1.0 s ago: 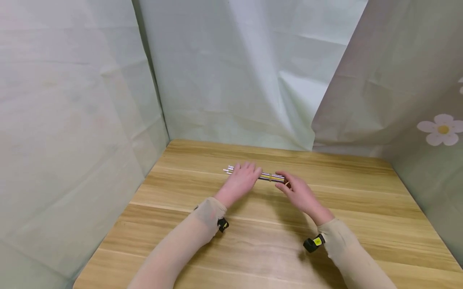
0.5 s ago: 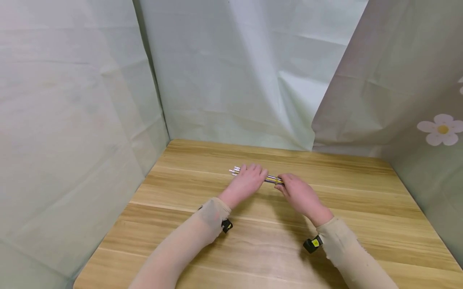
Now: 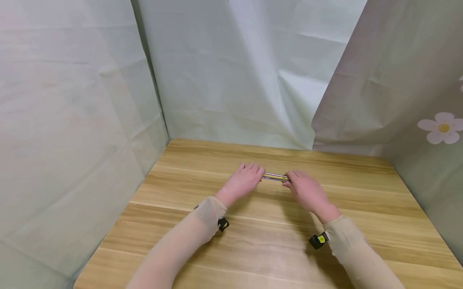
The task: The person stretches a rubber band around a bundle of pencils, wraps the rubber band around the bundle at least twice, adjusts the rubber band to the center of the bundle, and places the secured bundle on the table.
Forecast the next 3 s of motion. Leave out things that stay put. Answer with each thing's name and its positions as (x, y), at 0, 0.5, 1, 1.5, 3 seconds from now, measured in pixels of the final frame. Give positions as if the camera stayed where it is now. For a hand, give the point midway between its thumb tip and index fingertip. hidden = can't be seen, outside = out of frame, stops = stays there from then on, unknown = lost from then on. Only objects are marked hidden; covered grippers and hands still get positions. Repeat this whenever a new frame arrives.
right hand: (277, 182) (277, 187) (269, 183) (275, 188) (266, 186)

